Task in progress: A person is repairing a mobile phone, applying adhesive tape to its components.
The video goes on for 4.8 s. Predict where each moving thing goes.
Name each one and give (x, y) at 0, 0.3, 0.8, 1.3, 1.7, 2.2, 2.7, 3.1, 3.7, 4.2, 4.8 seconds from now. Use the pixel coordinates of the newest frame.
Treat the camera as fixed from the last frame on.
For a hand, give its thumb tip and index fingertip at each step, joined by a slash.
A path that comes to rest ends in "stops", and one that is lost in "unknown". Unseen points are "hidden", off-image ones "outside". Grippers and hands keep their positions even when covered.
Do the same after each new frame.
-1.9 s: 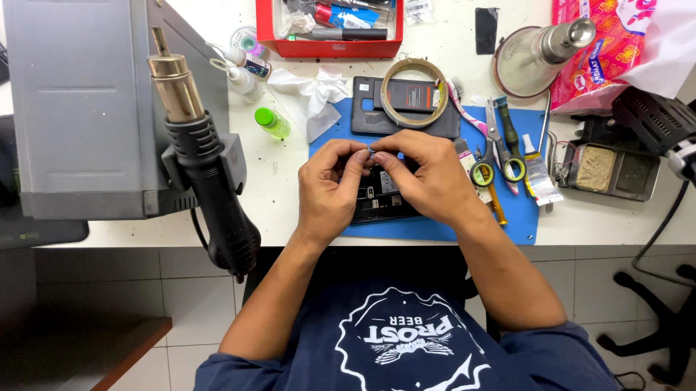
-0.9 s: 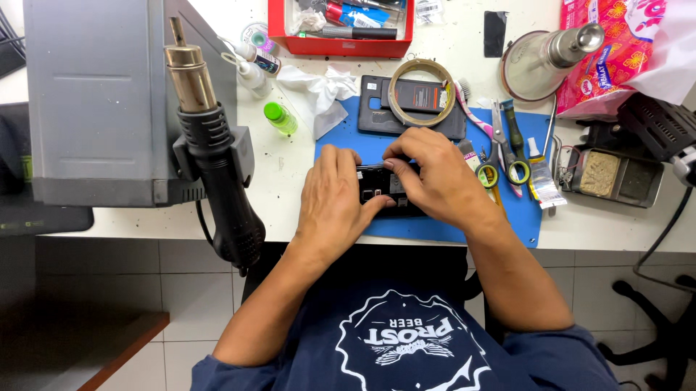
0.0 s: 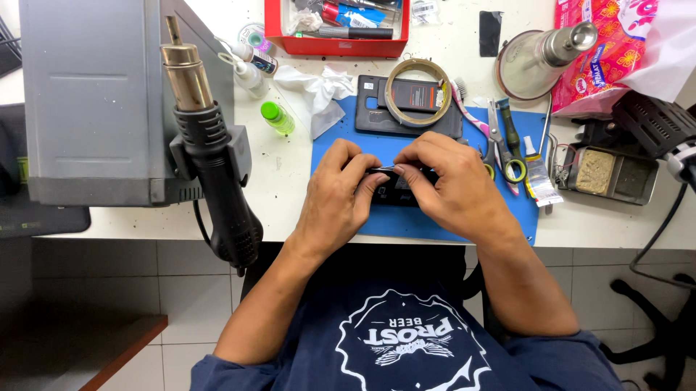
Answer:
tiny phone component with adhesive tape: (386, 168) (386, 168) (382, 168) (388, 167) (393, 165) (393, 166) (389, 170) (389, 170) (377, 158) hidden hidden
left hand: (387, 172)/(379, 165) (387, 173)/(378, 165) (386, 173)/(380, 156) (384, 172)/(386, 166) (383, 170)/(385, 166) (385, 170)/(387, 165) (383, 172)/(384, 164) (384, 173)/(384, 169) (377, 165)/(372, 155) (368, 167)/(363, 154) (369, 167)/(362, 156)
right hand: (401, 163)/(398, 166) (401, 166)/(397, 170) (399, 166)/(392, 171) (404, 169)/(394, 175) (404, 165)/(400, 163) (407, 166)/(399, 170) (409, 168)/(399, 176) (406, 170)/(398, 173) (391, 157)/(385, 157) (382, 157)/(377, 155) (382, 159)/(380, 158)

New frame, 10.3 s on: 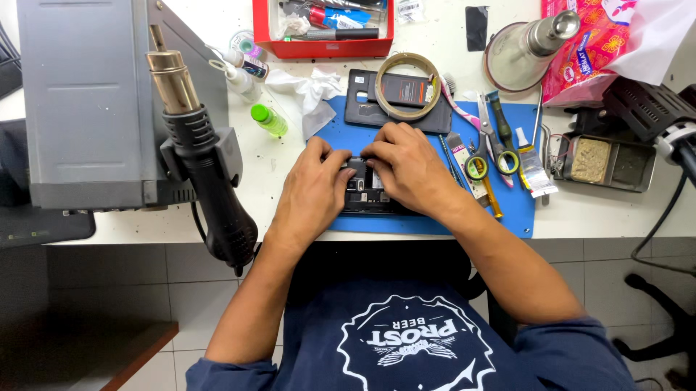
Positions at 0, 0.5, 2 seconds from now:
left hand: (351, 170)/(349, 155) (353, 170)/(349, 160) (348, 195)/(347, 154)
right hand: (367, 159)/(364, 157) (356, 182)/(364, 162) (357, 196)/(367, 157)

